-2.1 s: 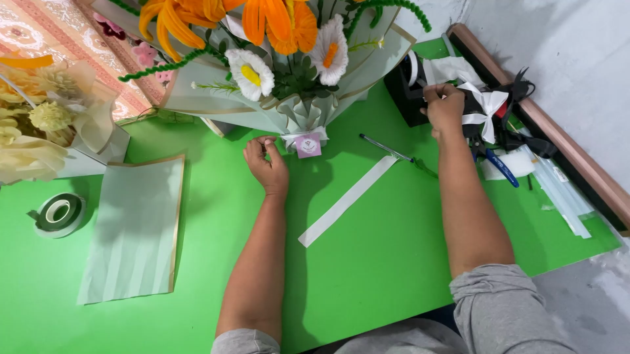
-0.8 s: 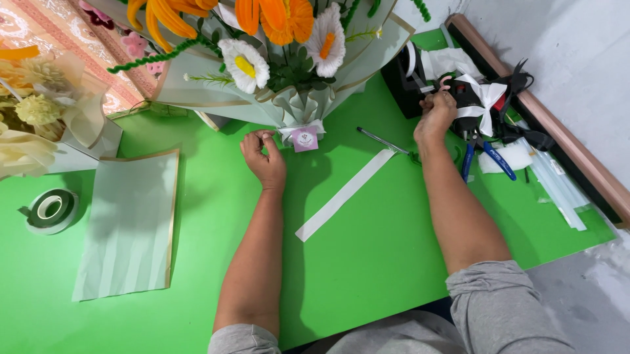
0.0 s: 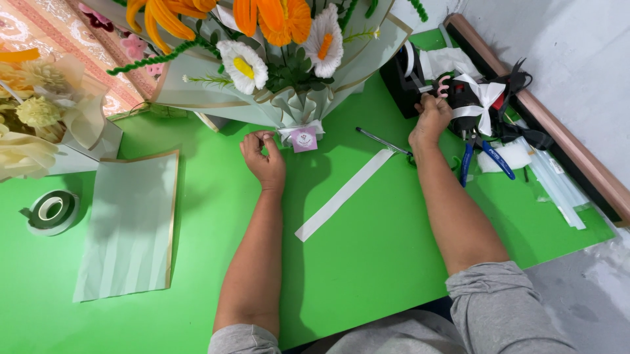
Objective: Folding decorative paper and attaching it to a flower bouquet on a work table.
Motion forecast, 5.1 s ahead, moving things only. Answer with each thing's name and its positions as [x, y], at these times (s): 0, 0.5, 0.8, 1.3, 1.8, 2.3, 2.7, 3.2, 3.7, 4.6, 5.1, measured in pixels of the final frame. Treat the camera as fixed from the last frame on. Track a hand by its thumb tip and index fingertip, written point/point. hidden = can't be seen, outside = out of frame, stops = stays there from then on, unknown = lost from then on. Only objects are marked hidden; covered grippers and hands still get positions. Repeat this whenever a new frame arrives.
left hand: [266, 136]/[272, 139] [268, 135]/[274, 137] [273, 134]/[271, 129] [305, 137]/[305, 127] [314, 140]/[313, 138] [309, 136]/[309, 136] [289, 131]/[293, 126] [288, 138]/[293, 135] [289, 137]/[295, 131] [292, 137]/[298, 133] [297, 138]/[302, 125]
right hand: [425, 95]/[427, 106] [424, 95]/[427, 103] [427, 92]/[429, 104] [329, 138]/[322, 133] [334, 144]/[321, 136] [315, 136]/[320, 127] [306, 128]/[312, 126] [309, 125]/[316, 125] [305, 119]/[317, 122] stops

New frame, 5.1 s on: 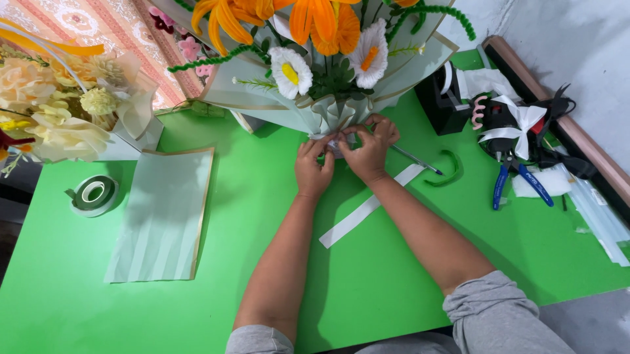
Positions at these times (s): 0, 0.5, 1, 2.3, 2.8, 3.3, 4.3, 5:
left hand: [328, 150]/[334, 138] [329, 151]/[336, 136] [331, 153]/[335, 135] [329, 152]/[333, 131] [327, 151]/[331, 134] [328, 151]/[333, 132] [316, 144]/[322, 141] [315, 145]/[321, 137]
right hand: [340, 132]/[349, 134] [342, 128]/[353, 133] [343, 127]/[353, 133] [346, 126]/[358, 133] [347, 124]/[360, 135] [339, 134]/[351, 143] [358, 134]/[348, 128] [349, 142]/[332, 134]

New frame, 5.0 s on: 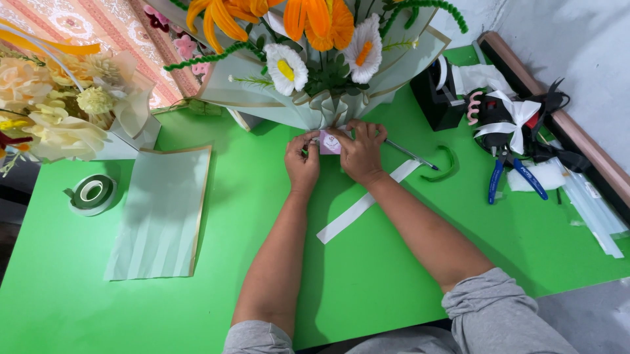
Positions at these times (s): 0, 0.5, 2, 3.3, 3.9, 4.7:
left hand: [313, 143]/[319, 135] [315, 143]/[319, 137] [329, 142]/[317, 138] [325, 138]/[317, 129] stops
right hand: [346, 140]/[329, 132] [351, 137]/[334, 132] [361, 134]/[344, 127] [429, 108]/[418, 104] [457, 84]/[459, 94] [462, 88]/[465, 93]

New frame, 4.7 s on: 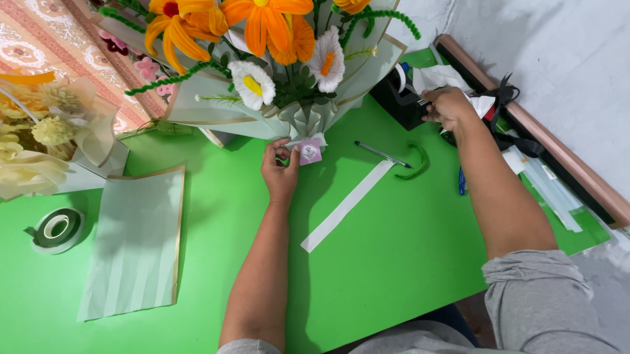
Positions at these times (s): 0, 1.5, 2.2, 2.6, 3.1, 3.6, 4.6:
left hand: [296, 148]/[288, 142] [293, 149]/[285, 142] [293, 148]/[285, 140] [294, 148]/[287, 142] [300, 151]/[297, 148] stops
right hand: [422, 90]/[427, 95] [419, 111]/[425, 111] [341, 138]/[343, 133] [312, 152]/[306, 138] [316, 150]/[304, 138] [322, 148]/[305, 135] [323, 141]/[303, 131]

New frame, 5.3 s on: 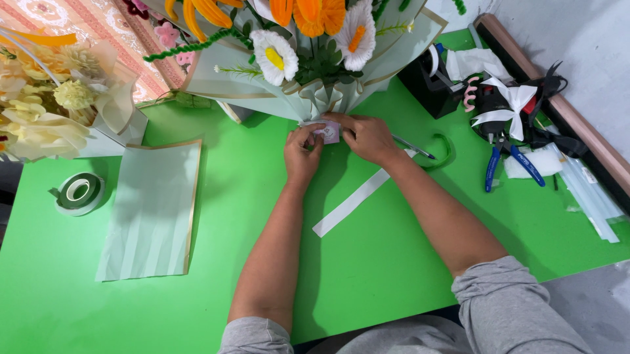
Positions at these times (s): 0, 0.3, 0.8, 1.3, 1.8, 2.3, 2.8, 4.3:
left hand: [322, 136]/[323, 127] [321, 137]/[322, 122] [322, 137]/[322, 120] [319, 134]/[316, 138] [312, 132]/[309, 126] [310, 133]/[307, 128] [322, 144]/[307, 138] [323, 141]/[321, 122]
right hand: [340, 123]/[334, 124] [338, 127]/[347, 135] [346, 123]/[332, 112] [341, 131]/[329, 110] [352, 130]/[342, 115] [348, 134]/[340, 124] [336, 143]/[339, 141] [342, 140]/[344, 141]

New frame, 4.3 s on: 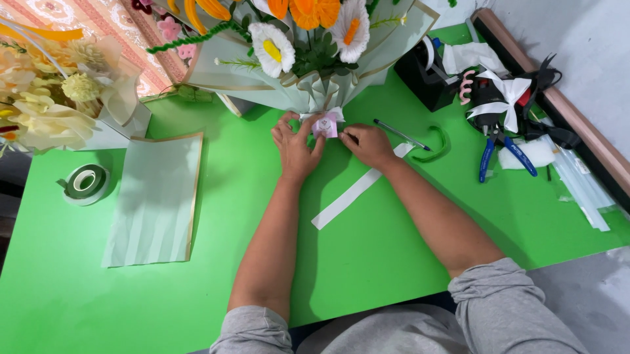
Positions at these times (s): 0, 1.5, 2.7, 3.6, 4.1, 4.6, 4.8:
left hand: [322, 135]/[320, 117] [315, 132]/[315, 124] [287, 119]/[282, 101] [295, 108]/[291, 108] [290, 105]/[286, 103] stops
right hand: [341, 134]/[343, 135] [346, 122]/[341, 113] [357, 110]/[358, 98] [345, 104]/[353, 105] [344, 109]/[353, 107] [346, 110]/[355, 102] [352, 106]/[358, 99]

